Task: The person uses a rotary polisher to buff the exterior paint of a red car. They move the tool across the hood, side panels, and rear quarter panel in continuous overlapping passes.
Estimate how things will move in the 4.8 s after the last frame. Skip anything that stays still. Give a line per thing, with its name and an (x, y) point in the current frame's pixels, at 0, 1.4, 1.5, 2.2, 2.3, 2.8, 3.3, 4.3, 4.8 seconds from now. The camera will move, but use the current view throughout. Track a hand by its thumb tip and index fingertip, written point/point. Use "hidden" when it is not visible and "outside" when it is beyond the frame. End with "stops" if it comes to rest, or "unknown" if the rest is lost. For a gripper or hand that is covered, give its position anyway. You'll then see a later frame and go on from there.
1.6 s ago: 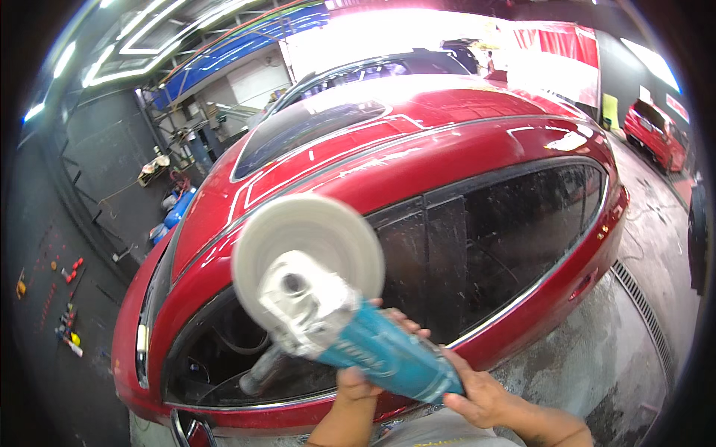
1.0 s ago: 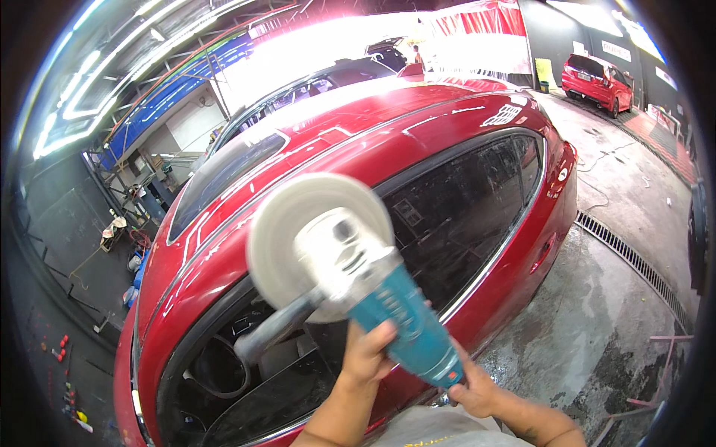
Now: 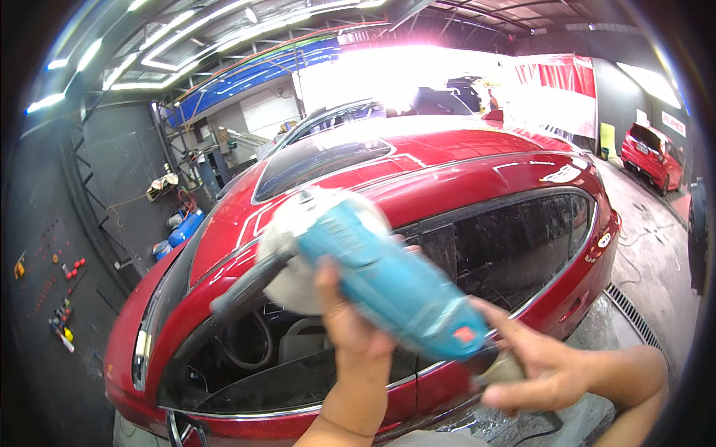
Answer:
teal rotary polisher: (364, 272) (401, 206) (375, 214) (195, 326) (216, 316) (498, 202) (391, 266) (492, 255) (332, 316)
left hand: (320, 261)/(383, 231) (357, 168)/(400, 148) (324, 181)/(368, 156) (163, 329)/(186, 287) (175, 314)/(203, 272) (480, 164)/(497, 168) (354, 271)/(404, 243) (507, 270)/(513, 267) (305, 339)/(338, 288)
right hand: (490, 392)/(472, 304) (564, 272)/(545, 181) (539, 277)/(524, 184) (306, 429)/(237, 344) (347, 431)/(274, 352) (582, 315)/(578, 252) (496, 394)/(485, 345) (501, 369)/(512, 334) (417, 407)/(414, 344)

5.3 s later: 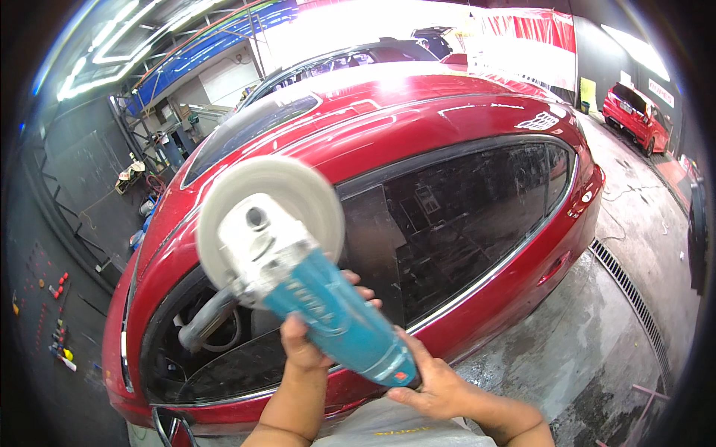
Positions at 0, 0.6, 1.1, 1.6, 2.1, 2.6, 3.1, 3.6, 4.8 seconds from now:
teal rotary polisher: (304, 285) (387, 253) (344, 272) (449, 235) (290, 322) (220, 339) (394, 219) (223, 283) (472, 216)
left hand: (284, 317)/(328, 258) (396, 286)/(415, 246) (353, 309)/(382, 252) (471, 269)/(474, 245) (285, 363)/(308, 287) (209, 378)/(234, 305) (390, 251)/(416, 229) (205, 319)/(254, 272) (497, 232)/(497, 224)
right hand: (387, 393)/(404, 325) (431, 375)/(455, 314) (411, 379)/(432, 320) (482, 351)/(491, 311) (381, 399)/(400, 334) (329, 407)/(334, 351) (482, 340)/(462, 332) (344, 385)/(351, 333) (499, 354)/(504, 317)

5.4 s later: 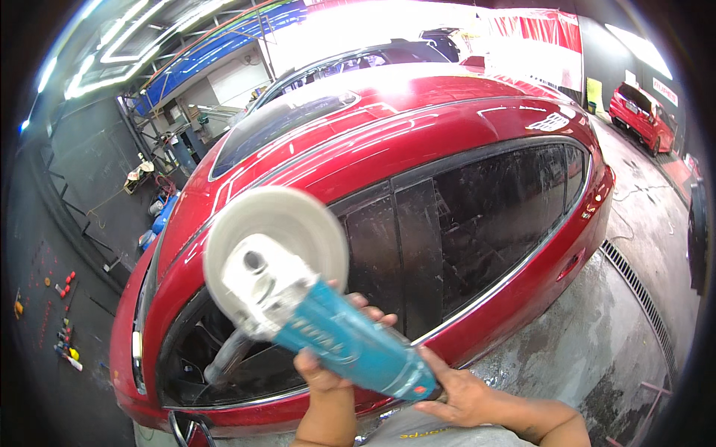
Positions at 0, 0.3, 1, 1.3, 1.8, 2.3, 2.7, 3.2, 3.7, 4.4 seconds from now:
teal rotary polisher: (300, 313) (240, 344) (519, 213) (466, 233) (325, 313) (254, 341) (434, 247) (428, 245) (343, 288) (290, 315)
left hand: (300, 355)/(331, 282) (223, 379)/(244, 310) (536, 230)/(535, 227) (479, 260)/(490, 238) (313, 344)/(343, 280) (221, 359)/(250, 302) (441, 271)/(460, 244) (431, 272)/(455, 245) (342, 324)/(375, 266) (271, 346)/(300, 283)
right hand: (414, 407)/(422, 342) (365, 425)/(354, 356) (522, 335)/(533, 305) (497, 357)/(515, 311) (407, 407)/(423, 348) (384, 434)/(369, 369) (476, 384)/(489, 334) (472, 384)/(485, 332) (430, 408)/(444, 349) (408, 414)/(407, 356)

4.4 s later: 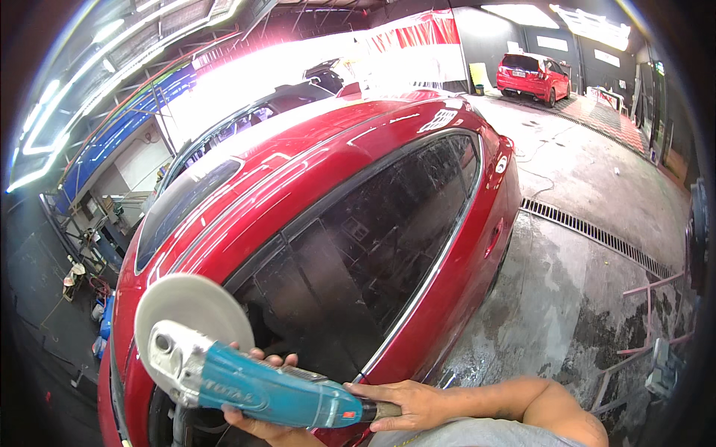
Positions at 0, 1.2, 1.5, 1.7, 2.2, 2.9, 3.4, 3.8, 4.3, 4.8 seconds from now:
teal rotary polisher: (229, 377) (296, 317) (221, 393) (196, 419) (286, 320) (293, 264) (197, 366) (335, 193) (266, 185) (111, 356)
left hand: (223, 406)/(229, 348) (305, 344)/(318, 299) (222, 424)/(227, 361) outside/(187, 391) (292, 344)/(309, 298) (291, 274)/(315, 248) (161, 387)/(183, 331) (325, 165)/(346, 160) (223, 161)/(263, 133) (80, 355)/(86, 313)
right hand: (371, 429)/(347, 381) (409, 400)/(400, 349) (360, 439)/(337, 392) outside/(306, 411) (406, 399)/(396, 350) (443, 352)/(425, 304) (372, 418)/(315, 373) (475, 276)/(463, 212) (447, 181)/(421, 111) (138, 368)/(132, 271)

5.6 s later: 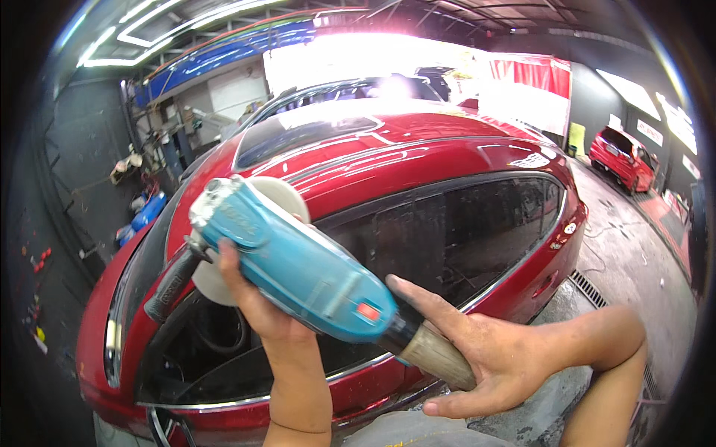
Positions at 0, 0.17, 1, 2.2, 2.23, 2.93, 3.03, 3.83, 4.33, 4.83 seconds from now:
teal rotary polisher: (285, 263) (388, 220) (420, 234) (353, 255) (335, 263) (384, 244) (433, 230) (432, 238) (310, 296) (425, 250)
left hand: (217, 246)/(259, 207) (339, 203)/(381, 183) (378, 238)/(408, 207) (327, 278)/(364, 238) (309, 286)/(347, 242) (385, 261)/(408, 232) (442, 242)/(452, 228) (449, 256)/(457, 237) (288, 324)/(316, 265) (440, 265)/(446, 245)
right hand: (430, 391)/(397, 278) (495, 363)/(480, 274) (505, 346)/(490, 281) (439, 378)/(435, 316) (431, 381)/(425, 318) (452, 359)/(454, 309) (475, 344)/(476, 306) (471, 352)/(473, 313) (387, 388)/(386, 332) (469, 352)/(468, 319)

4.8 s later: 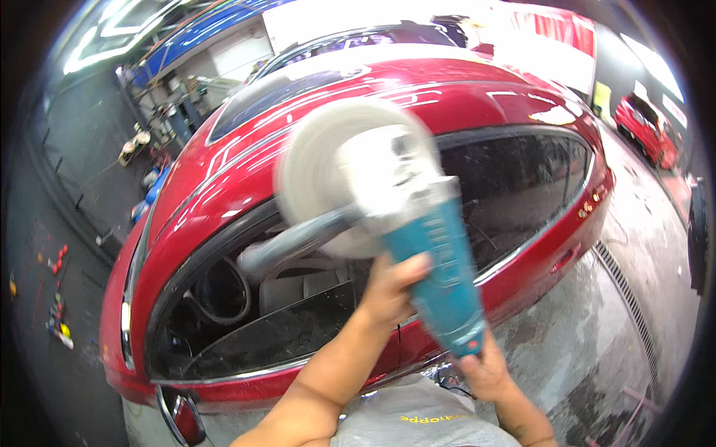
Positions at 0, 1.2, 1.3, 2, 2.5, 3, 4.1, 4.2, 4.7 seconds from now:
teal rotary polisher: (414, 229) (168, 354) (182, 346) (291, 296) (146, 348) (342, 197) (104, 340) (107, 354) (156, 283)
left hand: (419, 262)/(441, 225) (160, 382)/(167, 326) (169, 377)/(182, 316) (261, 347)/(297, 282) (137, 366)/(147, 317) (309, 221)/(351, 200) (101, 344)/(106, 310) (104, 359)/(105, 325) (133, 271)/(171, 220)
right hand: (459, 359)/(468, 312) (263, 411)/(244, 352) (285, 411)/(278, 347) (366, 397)/(383, 343) (253, 431)/(210, 372) (463, 387)/(492, 317) (143, 387)/(118, 327) (150, 400)/(121, 346) outside/(255, 343)

